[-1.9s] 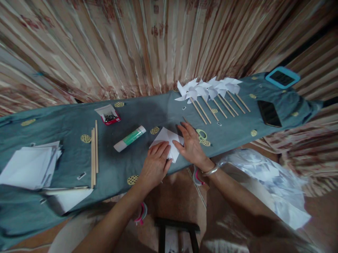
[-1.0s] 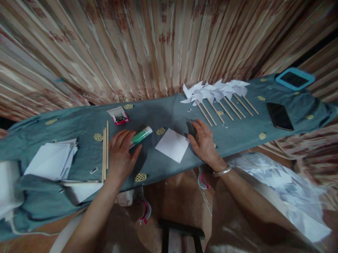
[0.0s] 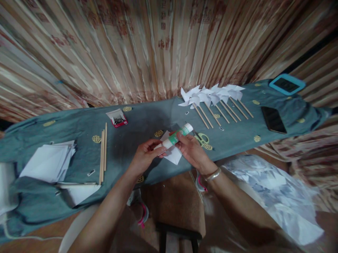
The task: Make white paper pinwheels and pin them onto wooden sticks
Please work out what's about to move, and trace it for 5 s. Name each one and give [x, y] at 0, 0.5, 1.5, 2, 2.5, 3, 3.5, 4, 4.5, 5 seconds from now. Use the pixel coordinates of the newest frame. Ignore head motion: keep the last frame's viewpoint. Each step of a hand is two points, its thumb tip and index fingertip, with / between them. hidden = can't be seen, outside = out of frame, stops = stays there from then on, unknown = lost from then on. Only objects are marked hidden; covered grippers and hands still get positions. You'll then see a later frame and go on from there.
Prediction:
green and white glue stick: [179, 135] [186, 133] [188, 136] [181, 140] [181, 137] [179, 138] [177, 139] [176, 141] [179, 140] [180, 139]
white glue stick cap: [166, 144] [139, 140] stops
left hand: [168, 147]/[165, 146] [144, 139]/[143, 134] [178, 168]/[177, 153] [179, 170]/[177, 153] [179, 172]/[178, 152] stops
right hand: [178, 133]/[174, 136] [187, 128]/[183, 131] [176, 139]/[180, 140] [172, 143]/[175, 142] [172, 141]/[177, 142] [171, 143]/[175, 143] [169, 145]/[174, 145] [169, 147]/[173, 147] [171, 148]/[174, 148] [172, 146]/[175, 144]

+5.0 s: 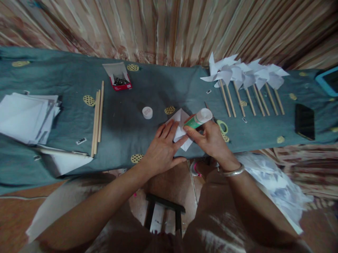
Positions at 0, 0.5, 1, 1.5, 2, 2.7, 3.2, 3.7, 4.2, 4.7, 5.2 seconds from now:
green and white glue stick: [195, 122] [194, 120] [192, 120] [190, 122] [194, 121] [192, 120] [194, 117] [216, 109] [210, 110] [200, 112] [197, 113]
white glue stick cap: [147, 112] [147, 112] [147, 112] [147, 112] [147, 112] [147, 112] [147, 112] [147, 112] [161, 113] [177, 117] [176, 118]
right hand: [185, 127]/[187, 126] [183, 125]/[186, 124] [181, 126]/[185, 126] [181, 128]/[185, 129] [184, 127]/[188, 128] [183, 125]/[186, 126] [183, 123]/[189, 127] [227, 91]/[207, 108] [215, 99]/[206, 108] [205, 105]/[203, 110] [203, 108]/[197, 114]

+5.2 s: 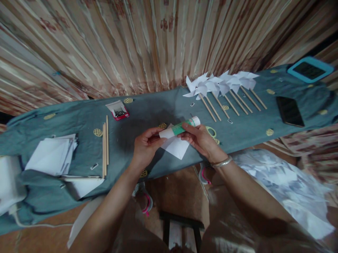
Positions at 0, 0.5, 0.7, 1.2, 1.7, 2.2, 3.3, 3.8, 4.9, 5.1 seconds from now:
green and white glue stick: [181, 127] [166, 135] [152, 129] [142, 132] stops
white glue stick cap: [165, 134] [152, 142] [137, 138] [129, 140] stops
left hand: [168, 140]/[163, 131] [162, 143]/[158, 134] [148, 136]/[144, 131] [167, 155]/[170, 149] [173, 155]/[176, 151] [174, 157]/[177, 152] [175, 150]/[175, 149] [174, 150]/[174, 150] [175, 154]/[178, 153] [175, 153]/[178, 152]
right hand: [182, 124]/[181, 128] [166, 132]/[165, 135] [173, 131]/[174, 128] [188, 149]/[181, 148] [190, 151]/[182, 148] [181, 154]/[177, 155] [182, 146]/[180, 148] [183, 149]/[179, 149] stops

